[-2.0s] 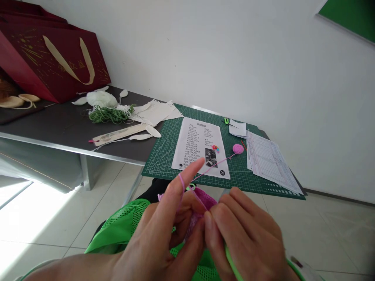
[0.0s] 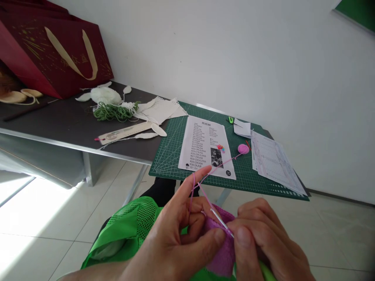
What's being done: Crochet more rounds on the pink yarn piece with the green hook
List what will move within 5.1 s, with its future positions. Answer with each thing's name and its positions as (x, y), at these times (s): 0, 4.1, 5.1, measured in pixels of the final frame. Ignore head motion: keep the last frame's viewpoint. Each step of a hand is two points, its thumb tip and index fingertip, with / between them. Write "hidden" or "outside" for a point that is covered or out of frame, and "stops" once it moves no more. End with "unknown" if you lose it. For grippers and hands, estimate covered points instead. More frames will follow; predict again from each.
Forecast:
pink crocheted piece: (221, 244) (232, 248) (231, 247)
green crochet hook: (249, 252) outside outside
left hand: (226, 225)/(208, 169) (237, 226)/(224, 166) (242, 224)/(195, 162)
right hand: (238, 222)/(230, 244) (241, 233)/(242, 264) (250, 235)/(242, 248)

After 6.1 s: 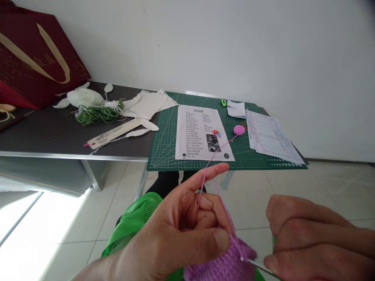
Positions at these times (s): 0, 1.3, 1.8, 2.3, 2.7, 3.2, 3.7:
pink crocheted piece: (226, 264) (227, 228) (220, 205) (226, 254) (230, 265) (232, 256) (233, 257)
green crochet hook: (275, 276) hidden hidden (260, 263) (265, 278) (254, 265) (268, 270)
left hand: (238, 234)/(229, 168) (232, 208)/(204, 149) (230, 205)/(188, 156) (234, 235)/(225, 168) (239, 254)/(234, 175) (250, 276)/(216, 150) (241, 261)/(218, 155)

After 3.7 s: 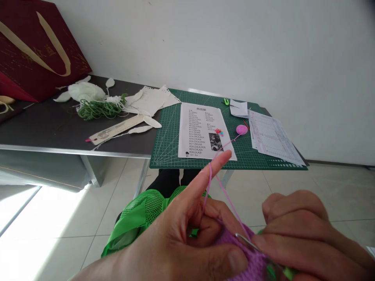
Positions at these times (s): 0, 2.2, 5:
pink crocheted piece: (246, 258) (239, 250) (248, 249)
green crochet hook: (284, 271) (280, 262) (268, 243)
left hand: (254, 261)/(226, 154) (244, 231)/(226, 159) (251, 230)/(237, 159)
right hand: (307, 269)/(261, 251) (278, 243)/(256, 241) (274, 218)/(268, 247)

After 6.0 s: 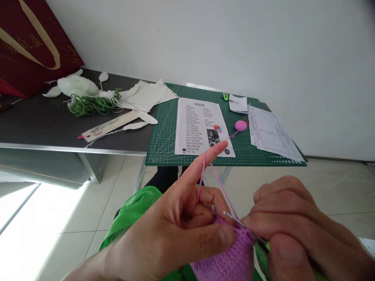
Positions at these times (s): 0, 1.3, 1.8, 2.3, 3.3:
pink crocheted piece: (227, 258) (237, 223) (224, 203) (232, 246) (252, 254)
green crochet hook: hidden (273, 246) (261, 235) (281, 244) (282, 244)
left hand: (237, 231)/(227, 144) (243, 229)/(231, 143) (243, 204)/(191, 140) (237, 209)/(223, 148) (263, 231)/(245, 164)

